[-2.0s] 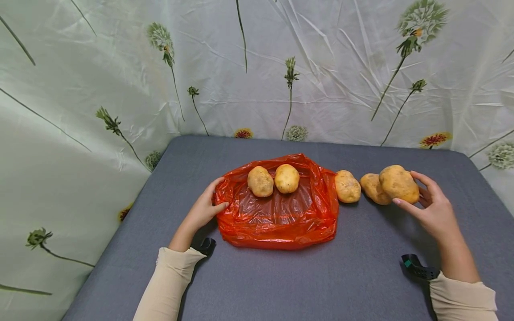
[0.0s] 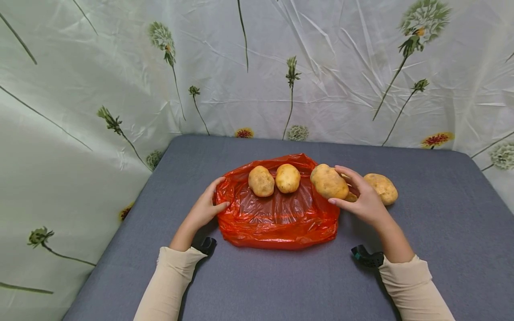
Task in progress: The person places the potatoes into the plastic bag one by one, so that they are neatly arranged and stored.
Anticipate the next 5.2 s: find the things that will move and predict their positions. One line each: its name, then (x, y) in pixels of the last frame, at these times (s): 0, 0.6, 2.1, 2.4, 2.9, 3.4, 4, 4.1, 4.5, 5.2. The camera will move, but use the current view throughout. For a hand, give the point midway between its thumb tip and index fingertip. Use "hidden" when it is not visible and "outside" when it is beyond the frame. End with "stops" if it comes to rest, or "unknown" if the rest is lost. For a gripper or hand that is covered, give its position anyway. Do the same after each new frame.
large yellow potato: (329, 183) (310, 187) (261, 201) (253, 205) (248, 209) stops
right hand: (332, 185) (312, 189) (259, 203) (250, 205) (245, 210) (246, 208) (251, 205) (252, 205) (260, 202) (280, 195)

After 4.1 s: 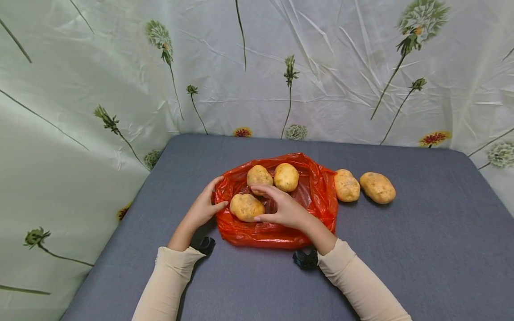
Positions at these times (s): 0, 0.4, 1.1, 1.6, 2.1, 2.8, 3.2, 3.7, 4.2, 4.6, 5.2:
right hand: (250, 204) (258, 202) (279, 195) (296, 188) (316, 184) (344, 181) (360, 179) (376, 178) (383, 180) (382, 184) (379, 185)

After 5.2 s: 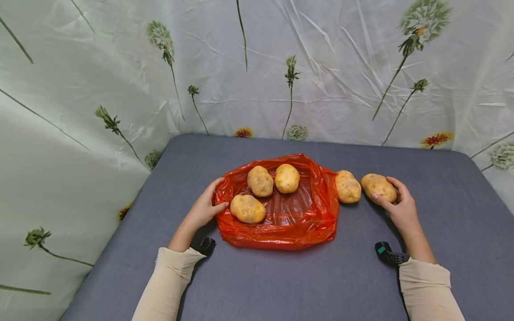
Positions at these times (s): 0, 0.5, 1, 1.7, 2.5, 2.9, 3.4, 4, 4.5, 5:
long oval potato: (379, 189) (381, 187) (382, 184) (378, 180) (362, 178) (353, 179) (334, 180) (306, 187) (292, 193) (283, 200)
right hand: (381, 186) (383, 185) (386, 183) (381, 180) (366, 179) (356, 179) (337, 181) (308, 188) (292, 194) (280, 200)

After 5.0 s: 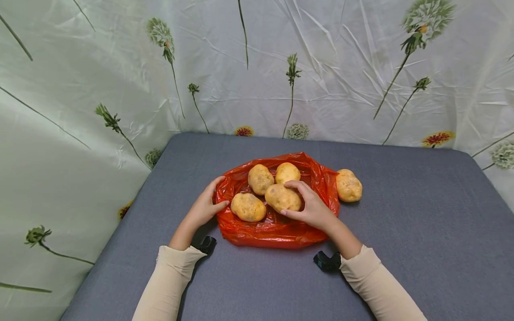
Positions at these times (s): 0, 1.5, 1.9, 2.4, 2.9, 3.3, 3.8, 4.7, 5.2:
roundish yellow potato: (349, 185) (349, 185) (349, 185) (349, 185) (349, 185) (348, 185) (350, 183) (350, 172) (332, 176)
right hand: (281, 199) (283, 199) (299, 189) (327, 182) (354, 175) (353, 180) (355, 180) (356, 171) (337, 176)

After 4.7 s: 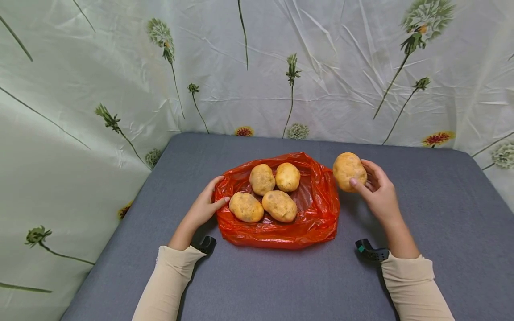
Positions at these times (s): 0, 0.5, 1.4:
roundish yellow potato: (349, 172) (331, 177) (308, 195)
right hand: (356, 171) (337, 176) (311, 193)

